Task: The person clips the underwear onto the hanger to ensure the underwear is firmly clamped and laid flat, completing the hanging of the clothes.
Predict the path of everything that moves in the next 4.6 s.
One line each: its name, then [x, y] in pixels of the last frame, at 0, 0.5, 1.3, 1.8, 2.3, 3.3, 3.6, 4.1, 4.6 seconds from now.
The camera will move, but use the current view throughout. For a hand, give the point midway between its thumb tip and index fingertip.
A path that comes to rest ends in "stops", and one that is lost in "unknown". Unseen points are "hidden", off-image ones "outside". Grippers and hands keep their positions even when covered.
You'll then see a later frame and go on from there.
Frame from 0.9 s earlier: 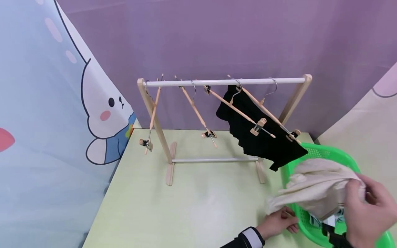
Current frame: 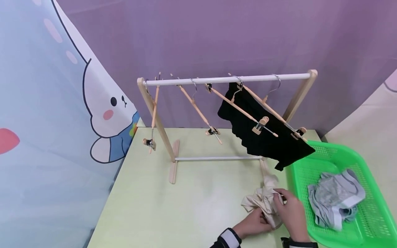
beige boxer briefs: [263, 201] [261, 197] [240, 184] [229, 179] [229, 199] [218, 202] stops
left hand: [274, 219] [246, 198] [227, 173] [200, 160] [189, 166] [181, 165] [162, 141] [167, 133] [168, 134]
right hand: [274, 192] [273, 190] [255, 188] [257, 183] [266, 173] [240, 189] unknown

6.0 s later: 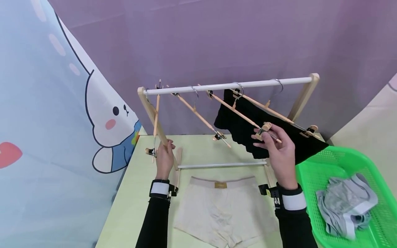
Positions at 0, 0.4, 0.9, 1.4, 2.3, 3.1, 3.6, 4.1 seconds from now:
wooden clip hanger: [238, 112] [237, 112] [242, 118] [242, 148] [221, 174] stops
left hand: [170, 142] [170, 142] [170, 142] [170, 142] [170, 141] [170, 140] [171, 143] [192, 173]
right hand: [263, 129] [262, 128] [268, 139] [263, 162] [243, 177] stops

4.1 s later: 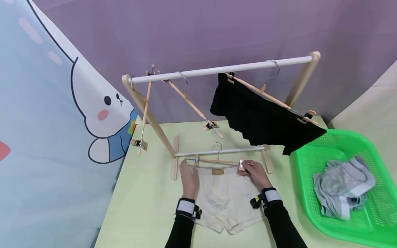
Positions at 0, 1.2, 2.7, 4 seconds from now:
beige boxer briefs: [222, 198] [222, 198] [230, 198] [217, 195]
left hand: [189, 162] [243, 160] [244, 155] [190, 168]
right hand: [240, 163] [243, 164] [246, 166] [225, 153]

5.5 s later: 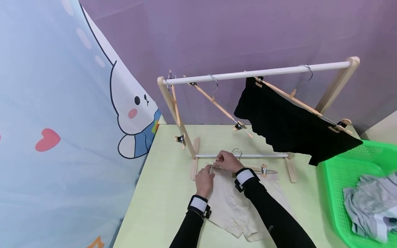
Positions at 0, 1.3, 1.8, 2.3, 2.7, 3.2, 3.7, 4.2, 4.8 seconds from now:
beige boxer briefs: [236, 204] [239, 205] [245, 205] [245, 206] [245, 208] [243, 208] [241, 211] [245, 208] [264, 163]
wooden clip hanger: [240, 168] [245, 170] [242, 169] [244, 170] [244, 171] [244, 171] [245, 175] [250, 170] [266, 139]
left hand: [212, 171] [216, 168] [215, 170] [215, 171] [212, 166] [186, 147] [183, 132] [187, 135] [186, 135]
right hand: [215, 163] [217, 165] [243, 162] [266, 171] [266, 172] [265, 175] [265, 185] [266, 180] [284, 157]

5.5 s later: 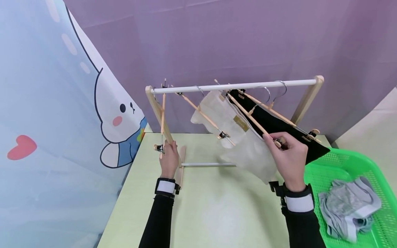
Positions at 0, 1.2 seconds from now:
beige boxer briefs: [239, 138] [250, 135]
right hand: [266, 137] [265, 173]

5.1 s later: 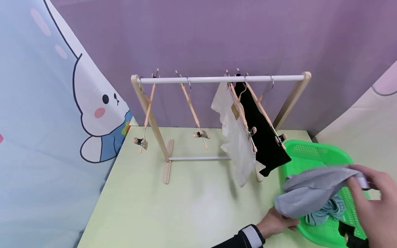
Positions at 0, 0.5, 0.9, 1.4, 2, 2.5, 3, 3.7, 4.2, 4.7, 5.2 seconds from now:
gray boxer briefs: [316, 191] [276, 201] [257, 196] [245, 199] [209, 192] [202, 199] [199, 202] [199, 204] [198, 206] [211, 200] [213, 193]
left hand: [297, 219] [277, 214] [248, 197] [225, 191] [177, 173] [152, 176] [176, 175] [173, 179] [164, 172] [166, 179] [160, 178]
right hand: [349, 170] [280, 187] [258, 191] [243, 199] [239, 193] [243, 188] [226, 186] [227, 188] [227, 190] [250, 185] [259, 182]

